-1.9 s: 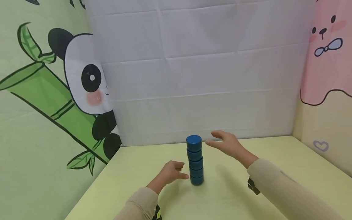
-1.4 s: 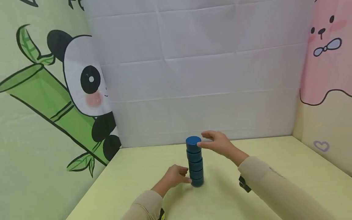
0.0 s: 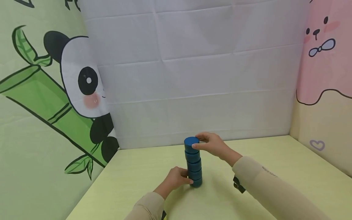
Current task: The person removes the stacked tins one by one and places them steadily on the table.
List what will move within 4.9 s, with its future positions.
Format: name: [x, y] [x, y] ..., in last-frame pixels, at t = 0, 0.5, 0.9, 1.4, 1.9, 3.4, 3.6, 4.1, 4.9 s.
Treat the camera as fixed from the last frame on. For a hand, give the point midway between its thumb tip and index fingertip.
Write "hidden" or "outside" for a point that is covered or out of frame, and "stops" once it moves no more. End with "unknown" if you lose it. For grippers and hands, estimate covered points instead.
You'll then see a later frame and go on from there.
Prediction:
round blue tin: [192, 145] [192, 144] [196, 138] [205, 138] [211, 150] [218, 171] [219, 172] [218, 173] [218, 176]
right hand: [189, 141] [190, 141] [193, 136] [202, 136] [207, 147] [214, 167] [214, 168] unknown

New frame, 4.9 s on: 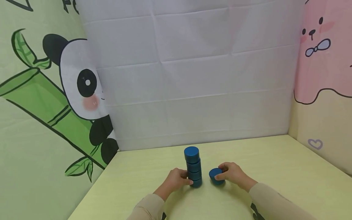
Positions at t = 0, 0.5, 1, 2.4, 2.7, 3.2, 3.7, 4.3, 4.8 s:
right hand: [212, 172] [213, 174] [215, 170] [196, 147] [193, 148] [190, 149] [190, 149] [191, 148] [194, 145]

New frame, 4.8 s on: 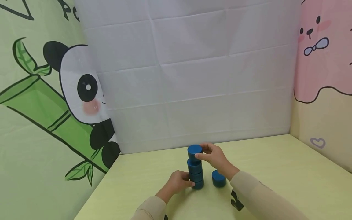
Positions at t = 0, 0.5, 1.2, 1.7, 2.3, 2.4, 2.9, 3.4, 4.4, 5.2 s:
round blue tin: [195, 153] [208, 149] [224, 152] [229, 159] [234, 160] [234, 162] [235, 166] [236, 170] [237, 174] [239, 175]
right hand: [192, 149] [204, 146] [221, 149] [226, 155] [230, 157] [230, 158] [231, 162] [232, 166] [233, 170] [234, 171]

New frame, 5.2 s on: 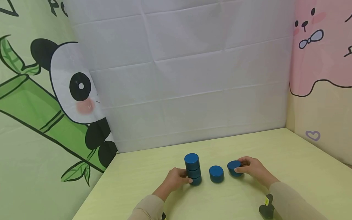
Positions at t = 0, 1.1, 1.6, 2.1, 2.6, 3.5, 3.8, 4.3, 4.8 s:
right hand: [230, 165] [232, 166] [233, 167] [233, 168] [233, 168] [228, 157] [220, 154] [207, 154] [197, 154]

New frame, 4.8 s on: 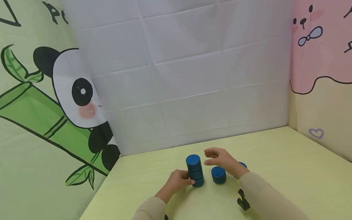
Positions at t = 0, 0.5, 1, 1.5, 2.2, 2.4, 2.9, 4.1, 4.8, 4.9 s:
round blue tin: [194, 163] [194, 163] [193, 163] [194, 163] [197, 160] [199, 157] [206, 151] [226, 153] [237, 154] [239, 155]
right hand: [199, 155] [193, 156] [189, 157] [189, 158] [192, 156] [195, 153] [201, 147] [221, 150] [232, 151] [234, 152]

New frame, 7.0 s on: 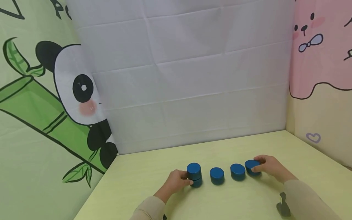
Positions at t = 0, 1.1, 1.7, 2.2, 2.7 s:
right hand: [248, 163] [250, 166] [247, 160] [242, 153] [229, 146]

